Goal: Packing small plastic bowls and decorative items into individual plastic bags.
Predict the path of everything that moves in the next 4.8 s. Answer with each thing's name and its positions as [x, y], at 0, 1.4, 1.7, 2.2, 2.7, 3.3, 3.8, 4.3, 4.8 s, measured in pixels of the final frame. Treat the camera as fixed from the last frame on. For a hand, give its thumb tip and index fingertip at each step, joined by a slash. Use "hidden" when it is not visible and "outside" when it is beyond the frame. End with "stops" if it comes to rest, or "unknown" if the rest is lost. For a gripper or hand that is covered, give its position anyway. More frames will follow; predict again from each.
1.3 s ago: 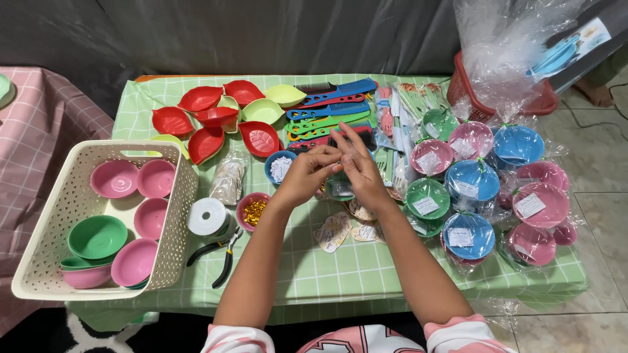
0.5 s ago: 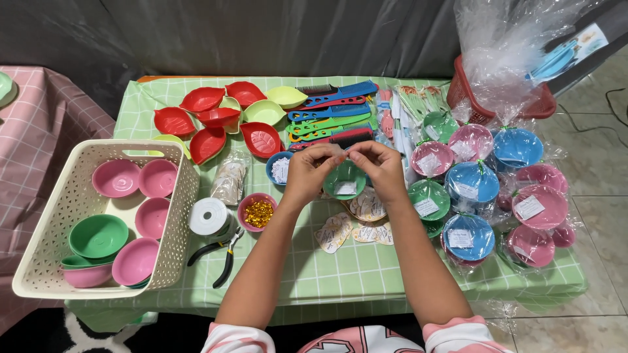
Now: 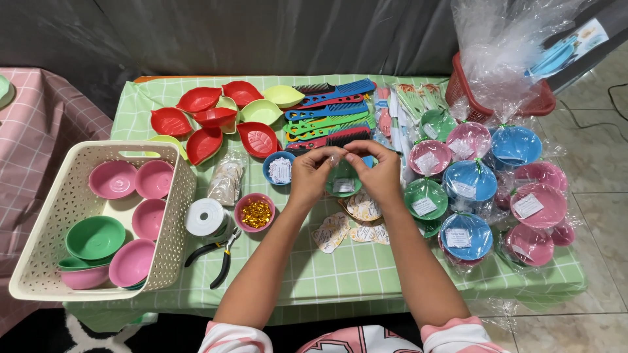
green bowl wrapped in a clear bag: [342, 179] [338, 181] [340, 184] [332, 194] [321, 203] [333, 183] [339, 183] [338, 184] [338, 191]
left hand: [340, 157]/[345, 151] [338, 156]/[340, 150] [340, 157]/[341, 150] [341, 169]/[329, 146] [340, 182]/[328, 154] [337, 156]/[335, 146] [341, 157]/[338, 152] [345, 157]/[343, 159] [348, 167]/[343, 161]
right hand: [343, 155]/[344, 147] [347, 156]/[347, 158] [347, 158]/[347, 160] [343, 173]/[341, 166] [333, 183]/[333, 172] [338, 161]/[343, 155] [347, 157]/[346, 157] [346, 153]/[348, 160] [343, 158]/[345, 160]

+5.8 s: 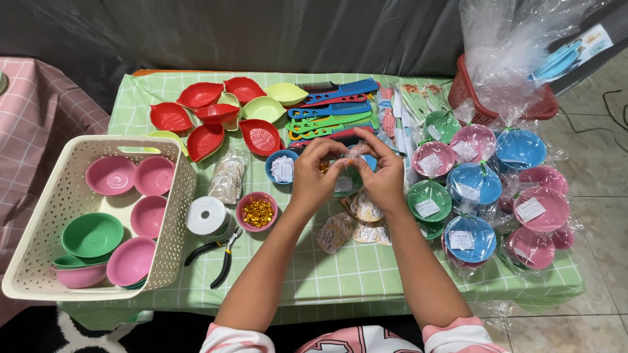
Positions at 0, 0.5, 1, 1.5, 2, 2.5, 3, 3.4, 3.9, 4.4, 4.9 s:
green bowl wrapped in a clear bag: [344, 180] [348, 193] [342, 201] [334, 200] [330, 178] [537, 168] [537, 202] [544, 207] stops
clear plastic bag: hidden hidden hidden hidden hidden hidden hidden hidden [534, 84] [467, 191] [340, 178]
left hand: [349, 159]/[347, 150] [356, 160]/[353, 162] [360, 174]/[354, 170] [358, 175]/[354, 170] [333, 148]/[327, 146] [326, 141]/[325, 131] [327, 149]/[324, 146] [322, 153]/[314, 145] [321, 149]/[315, 145] [316, 142]/[344, 145] [324, 152]/[322, 121]
right hand: [349, 157]/[357, 130] [357, 161]/[368, 129] [355, 177]/[356, 153] [346, 181]/[351, 147] [326, 166]/[334, 149] [544, 163]/[569, 140] [535, 194]/[551, 173] [597, 128]/[607, 123] [547, 82]/[545, 90] [497, 194]/[487, 199] [357, 162]/[368, 136]

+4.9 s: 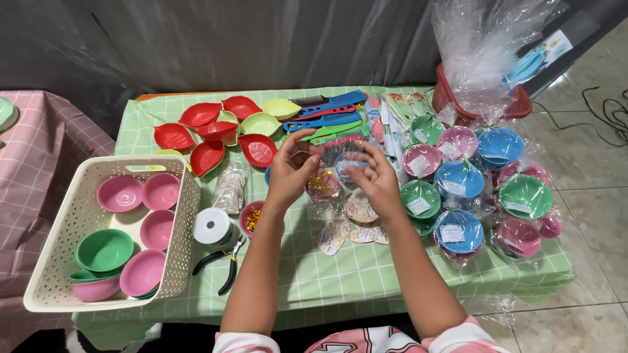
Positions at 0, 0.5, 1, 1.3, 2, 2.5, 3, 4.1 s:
green plastic bowl: [105, 250] [105, 250] [105, 250] [105, 250] [113, 238] [322, 143] [336, 142] [334, 146]
clear plastic bag: [334, 181] [333, 202] [360, 208] [360, 200] [358, 199] [351, 214] [357, 187] [355, 199]
left hand: [318, 159]/[314, 131] [328, 165]/[325, 157] [333, 166]/[325, 176] [190, 190]/[187, 188] [81, 232]/[94, 233] [301, 141]/[303, 120] [323, 147]/[315, 128] [314, 147]/[310, 127]
right hand: [348, 165]/[357, 142] [339, 161]/[342, 157] [355, 154]/[357, 169] [362, 150]/[358, 164] [355, 158]/[355, 166] [341, 185]/[343, 188] [344, 161]/[346, 157] [346, 155]/[348, 154]

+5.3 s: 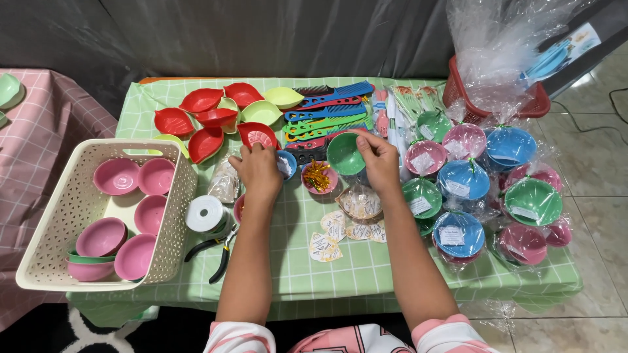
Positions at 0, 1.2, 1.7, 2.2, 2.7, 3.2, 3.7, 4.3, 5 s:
green plastic bowl: [346, 154] [333, 167] [331, 169] [332, 156] [334, 164] [337, 175] [327, 191] [318, 196] [333, 186]
clear plastic bag: [357, 196] [340, 197] [338, 199] [335, 201] [339, 197] [344, 199] [335, 199] [324, 190] [340, 178]
small white paper label: hidden [331, 153] [332, 155] [332, 158] [339, 168] [340, 179] [327, 193] [314, 196] [330, 194]
left hand: [276, 161]/[274, 157] [321, 150]/[327, 136] [323, 160]/[329, 150] [326, 152]/[318, 135] [327, 148]/[323, 145] [331, 152]/[323, 158] [326, 143]/[319, 153] [324, 142]/[318, 150] [342, 153]/[344, 166]
right hand: [358, 137]/[350, 130] [338, 148]/[330, 141] [335, 147]/[329, 142] [346, 141]/[340, 132] [349, 142]/[337, 141] [351, 144]/[351, 148] [352, 150]/[338, 148] [322, 168]/[329, 174] [353, 149]/[362, 146]

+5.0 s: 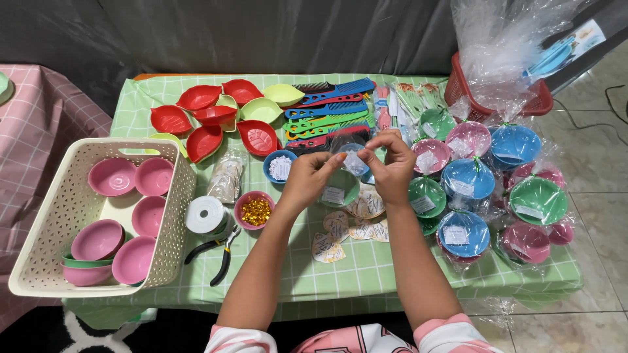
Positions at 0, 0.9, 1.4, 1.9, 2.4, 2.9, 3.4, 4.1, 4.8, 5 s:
green plastic bowl: [339, 188] [327, 182] [334, 171] [335, 171] [332, 172] [337, 171] [336, 177] [332, 179] stops
clear plastic bag: [343, 178] [321, 168] [334, 164] [336, 161] [332, 159] [337, 158] [339, 160] [335, 159] [325, 166] [325, 160]
small white paper label: [334, 195] [333, 190] [332, 178] [336, 180] [332, 181] [335, 179] [331, 184] stops
left hand: [345, 153]/[347, 166] [309, 136]/[312, 147] [332, 145]/[332, 137] [321, 137]/[322, 135] [302, 133]/[298, 121] [342, 150]/[337, 144] [341, 155]/[337, 150] [335, 150]/[334, 146] [332, 145]/[329, 143] [340, 147]/[329, 137]
right hand: [357, 149]/[366, 146] [325, 178]/[321, 143] [342, 148]/[337, 138] [346, 145]/[331, 145] [343, 146]/[329, 144] [350, 143]/[336, 136] [370, 137]/[359, 120] [349, 149]/[335, 146] [333, 155]/[321, 154] [343, 154]/[332, 154]

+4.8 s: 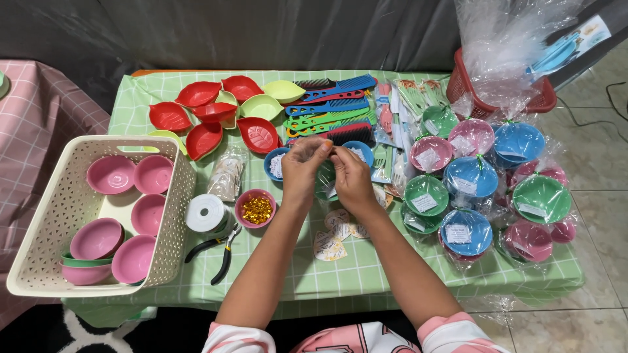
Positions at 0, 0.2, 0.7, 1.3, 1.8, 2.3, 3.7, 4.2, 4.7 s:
green plastic bowl: [326, 178] [330, 179] [328, 179] [320, 184] [331, 176] [330, 176] [339, 172] stops
clear plastic bag: [326, 165] [326, 159] [329, 161] [319, 165] [332, 158] [331, 158] [339, 157] stops
small white paper label: [332, 185] [332, 186] [327, 182] [323, 193] [330, 180] [330, 181] [343, 179] stops
left hand: [333, 144]/[330, 141] [341, 146]/[330, 136] [338, 149]/[335, 146] [312, 135]/[317, 140] [335, 152]/[334, 146] [334, 150]/[336, 144] [332, 149]/[333, 142] [334, 147]/[334, 141] [338, 154]/[334, 145]
right hand: [334, 153]/[322, 152] [344, 153]/[333, 153] [337, 157]/[327, 156] [326, 161]/[324, 168] [344, 152]/[336, 159] [339, 152]/[337, 159] [342, 148]/[339, 149] stops

